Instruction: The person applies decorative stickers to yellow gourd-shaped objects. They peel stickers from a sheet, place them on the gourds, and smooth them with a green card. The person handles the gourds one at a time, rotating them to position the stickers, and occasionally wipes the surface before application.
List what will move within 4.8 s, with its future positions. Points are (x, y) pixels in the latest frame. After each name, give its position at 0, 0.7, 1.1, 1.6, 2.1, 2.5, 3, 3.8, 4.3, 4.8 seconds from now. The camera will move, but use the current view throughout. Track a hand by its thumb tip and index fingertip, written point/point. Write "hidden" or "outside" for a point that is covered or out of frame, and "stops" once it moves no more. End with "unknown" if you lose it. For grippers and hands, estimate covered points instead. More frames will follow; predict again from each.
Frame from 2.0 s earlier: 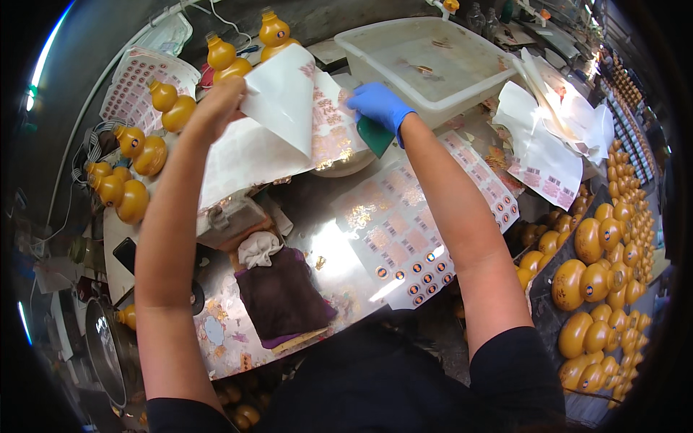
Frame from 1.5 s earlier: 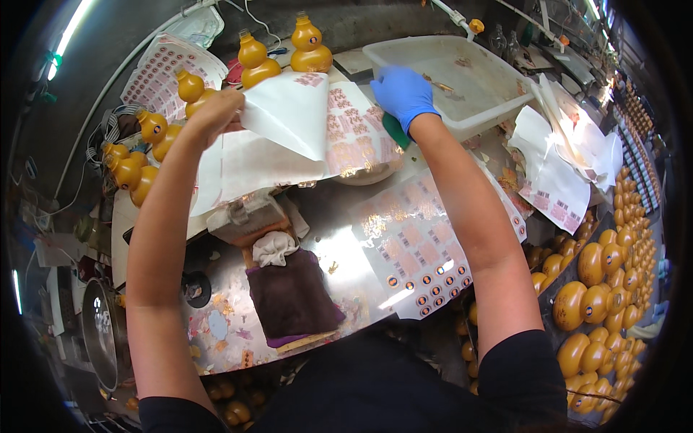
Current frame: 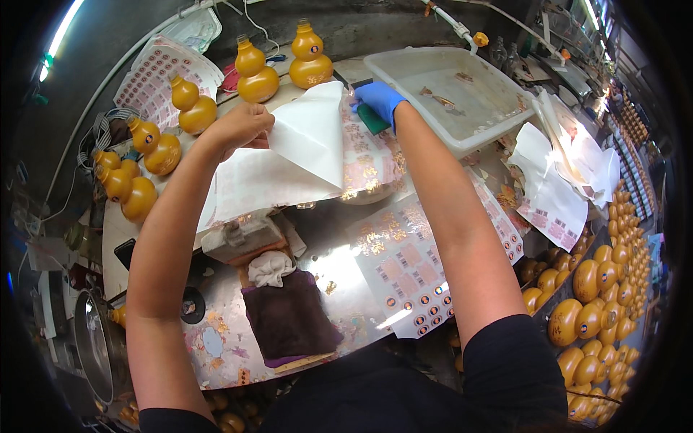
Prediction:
white protective sheet: (290, 149) (240, 142) (214, 150) (182, 153) (160, 145) (181, 152) (171, 165) (166, 170) (156, 164) (117, 162)
green card: (372, 118) (381, 130) (392, 127) (392, 118) (329, 152) (277, 147) (306, 160) (284, 173) (290, 169) (284, 171)
left hand: (271, 121)/(267, 128) (172, 103)/(174, 107) (127, 110)/(132, 113) (88, 123)/(94, 126) (70, 101)/(80, 96) (96, 123)/(107, 122) (88, 138)/(96, 138) (86, 140)/(92, 141) (69, 121)/(75, 124) (40, 96)/(52, 91)
right hand: (350, 95)/(350, 103) (358, 103)/(369, 105) (357, 93)/(377, 102) (363, 93)/(363, 99) (279, 128)/(272, 128) (251, 127)/(247, 126) (269, 142)/(249, 141) (231, 162)/(245, 158) (238, 160)/(249, 155) (238, 159)/(245, 153)

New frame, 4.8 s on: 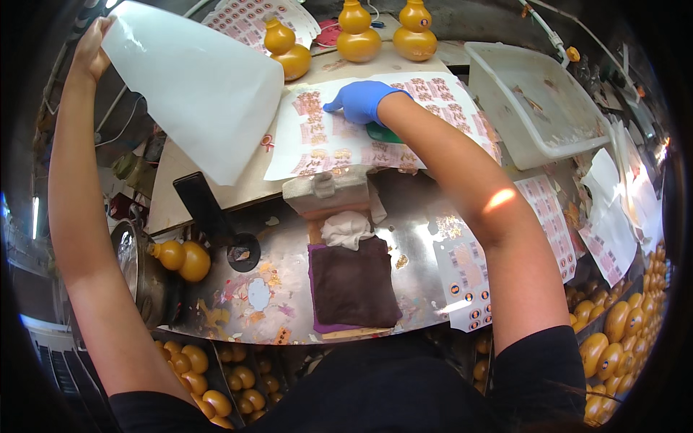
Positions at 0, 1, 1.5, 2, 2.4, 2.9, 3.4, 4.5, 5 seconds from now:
white protective sheet: (200, 87) (248, 120) (649, 109) (646, 184) (641, 192) stops
pink and gold decal sheet: (363, 130) (363, 130) (363, 130) (363, 130) (363, 130) (363, 130) (363, 130) (392, 126) (331, 131)
green card: (382, 133) (347, 99) (632, 139) (627, 200) (597, 175) (566, 141) (503, 91) (489, 122) (497, 118)
right hand: (337, 109)/(344, 106) (303, 6)/outside (648, 121)/(642, 126) (616, 166)/(621, 173) (585, 139)/(586, 146) (546, 97)/(543, 106) (447, 52)/(448, 68) (463, 78)/(463, 85) (483, 73)/(474, 72)

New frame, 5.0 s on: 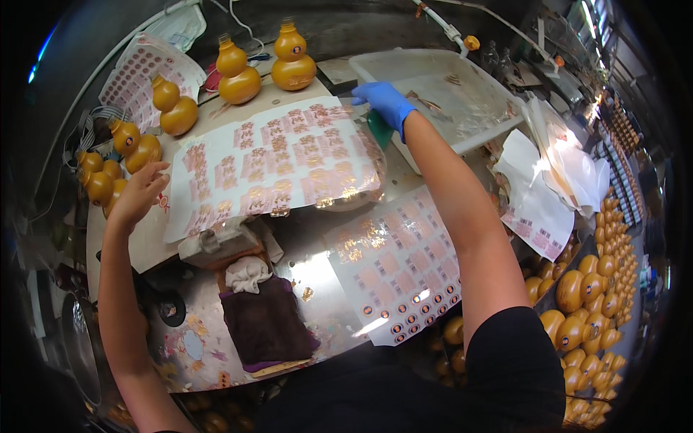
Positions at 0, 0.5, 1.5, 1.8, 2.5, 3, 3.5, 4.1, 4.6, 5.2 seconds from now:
green card: (379, 129) (277, 214) (195, 279) (128, 174) (117, 151) (118, 157) (192, 235) hidden hidden hidden
yellow gourd bottle: (94, 166) (94, 166) (94, 166) (94, 183) (81, 216) (89, 204) stops
yellow gourd bottle: (107, 193) (107, 193) (107, 193) (107, 193) (114, 178) (110, 173) stops
yellow gourd bottle: hidden hidden hidden hidden hidden hidden hidden (158, 427) outside (79, 366)
left hand: (165, 178)/(166, 169) (285, 262)/(271, 229) (58, 283)/(58, 269) (80, 149)/(81, 138) (64, 197)/(64, 190) (76, 169)/(70, 170) (65, 183)/(58, 177) outside outside (76, 366)/(73, 363)
right hand: (357, 87)/(349, 88) (289, 111)/(259, 117) (135, 241)/(141, 234) (90, 172)/(97, 152) (90, 145)/(103, 132) (81, 145)/(89, 124) (150, 193)/(148, 178) (239, 241)/(238, 238) (292, 283)/(289, 285) (303, 300)/(300, 303)

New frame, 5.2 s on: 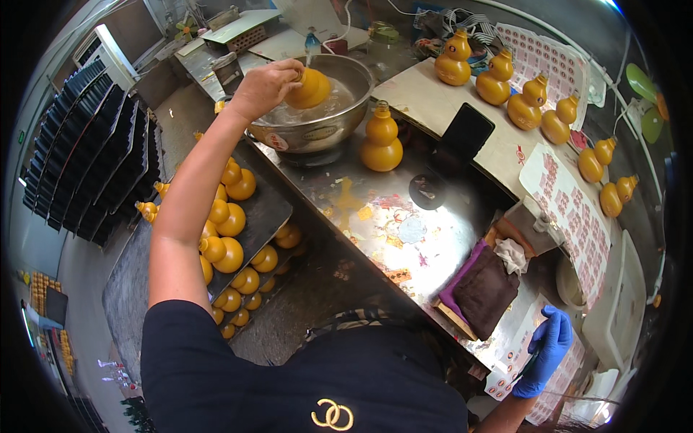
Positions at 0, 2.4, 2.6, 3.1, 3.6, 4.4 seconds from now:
green card: hidden (531, 315) (545, 323) (549, 310) (536, 347) (503, 339)
yellow gourd bottle: (306, 88) (506, 264) stops
pink and gold decal sticker: hidden hidden hidden (582, 300) (517, 284) (505, 274)
left hand: (295, 83)/(295, 78) (480, 289)/(515, 258) (479, 289)/(517, 261) (486, 294)/(516, 255) (488, 295)/(514, 242) (500, 276)/(502, 246)
right hand: (557, 314)/(546, 313) (570, 287)/(556, 279) (581, 302)/(569, 292) (576, 289)/(571, 292) (526, 303)/(523, 300) (515, 290)/(512, 281)

